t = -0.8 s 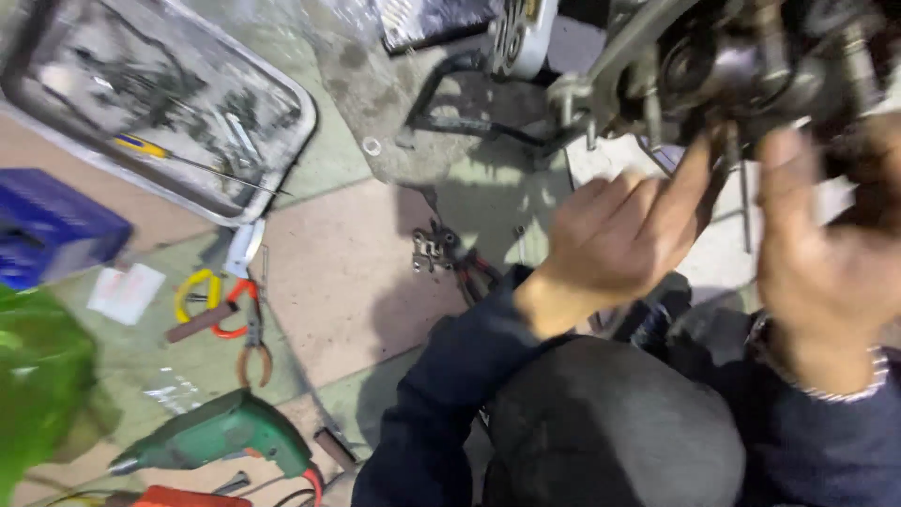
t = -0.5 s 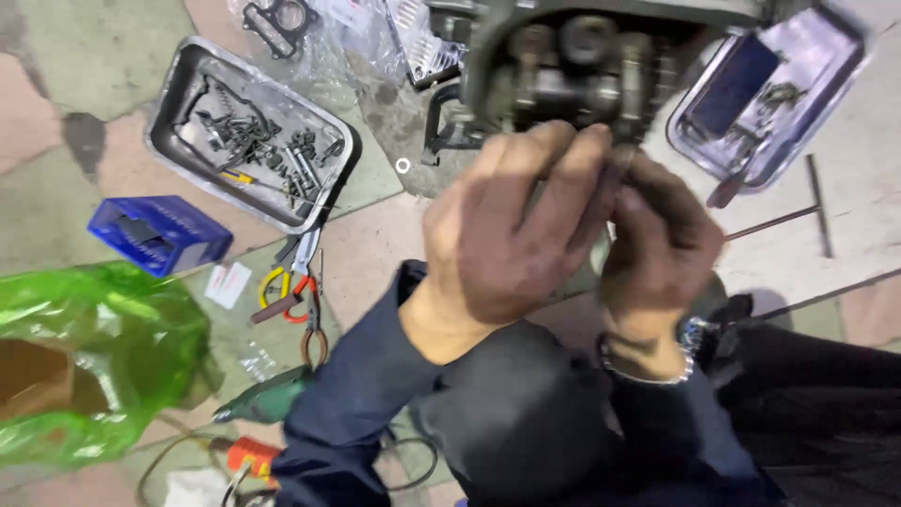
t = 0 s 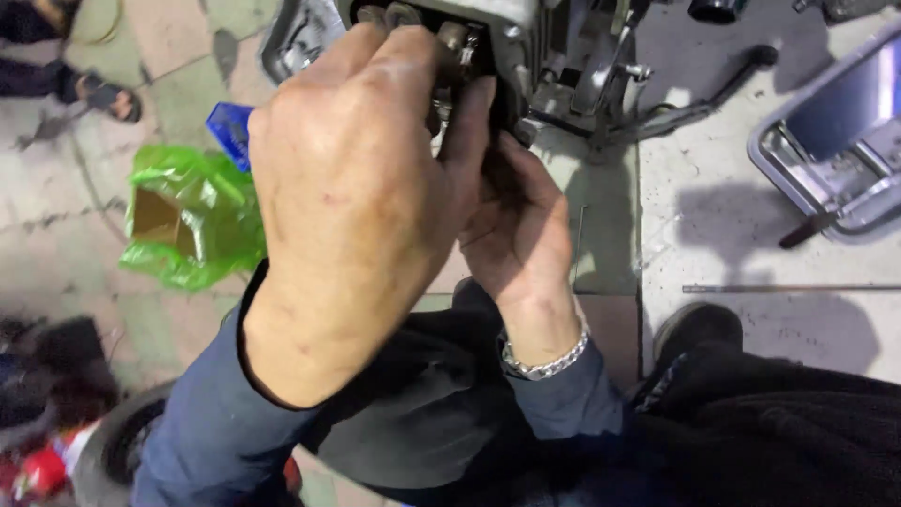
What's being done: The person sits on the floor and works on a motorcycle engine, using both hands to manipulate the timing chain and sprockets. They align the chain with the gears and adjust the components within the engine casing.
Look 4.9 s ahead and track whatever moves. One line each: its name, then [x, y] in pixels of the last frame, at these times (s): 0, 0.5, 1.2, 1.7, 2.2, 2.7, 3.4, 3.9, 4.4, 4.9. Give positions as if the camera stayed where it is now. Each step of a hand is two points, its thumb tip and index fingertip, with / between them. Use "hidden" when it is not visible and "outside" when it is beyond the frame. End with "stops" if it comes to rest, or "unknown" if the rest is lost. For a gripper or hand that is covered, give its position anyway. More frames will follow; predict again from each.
camshaft with toothed sprocket: [448, 106] [452, 65] [451, 87] [445, 88] [481, 58] [475, 68] [447, 102] [449, 108] [487, 88] [473, 77]
metal timing chain: hidden hidden [431, 85] [424, 90] [466, 78] [437, 82] [439, 108] [449, 101] [475, 111] [492, 68]
left hand: [481, 76]/[415, 114] [502, 62]/[466, 138] [493, 84]/[471, 100] [487, 89]/[458, 82] [493, 87]/[473, 113] [484, 111]/[472, 132] [471, 115]/[434, 180] [472, 119]/[434, 184] [357, 100]/[353, 64] [428, 41]/[420, 54]
right hand: [506, 146]/[492, 123] [492, 131]/[456, 109] [477, 136]/[454, 115] [478, 134]/[462, 114] [517, 144]/[526, 128] [486, 174]/[514, 125] [525, 172]/[526, 119] [539, 156]/[538, 102] [496, 142]/[518, 124] [463, 123]/[498, 130]

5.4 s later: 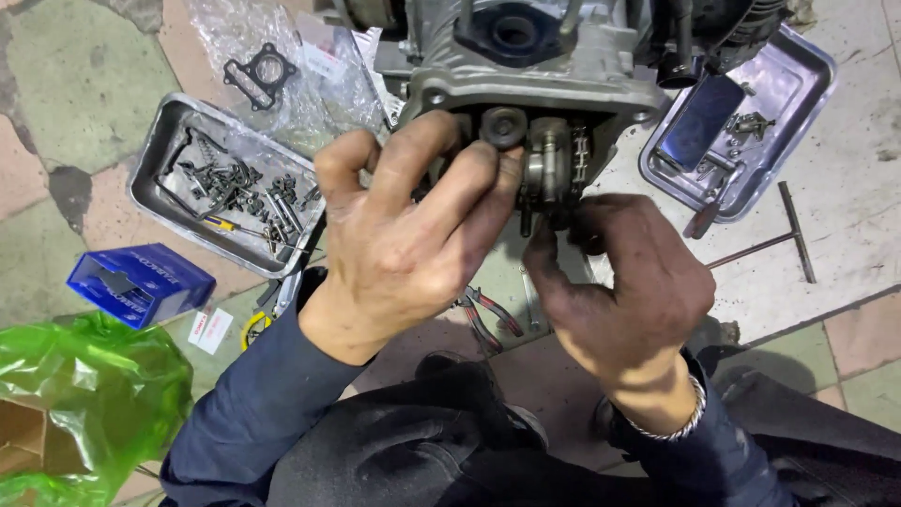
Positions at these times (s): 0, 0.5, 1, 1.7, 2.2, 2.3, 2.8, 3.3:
metal timing chain: [580, 162] [588, 159] [595, 167] [608, 178] [592, 167] [592, 161] [608, 163] [601, 168]
left hand: [514, 151]/[506, 162] [485, 168]/[501, 173] [498, 195]/[502, 191] [494, 173]/[505, 174] [491, 175]/[496, 181] [487, 175]/[498, 184] [493, 188]/[509, 179] [499, 176]/[494, 166]
right hand: [550, 213]/[572, 215] [554, 208]/[573, 229] [562, 196]/[598, 232] [544, 217]/[584, 232] [555, 239]/[569, 228] [573, 213]/[592, 224] [578, 206]/[610, 199] [548, 223]/[572, 238]

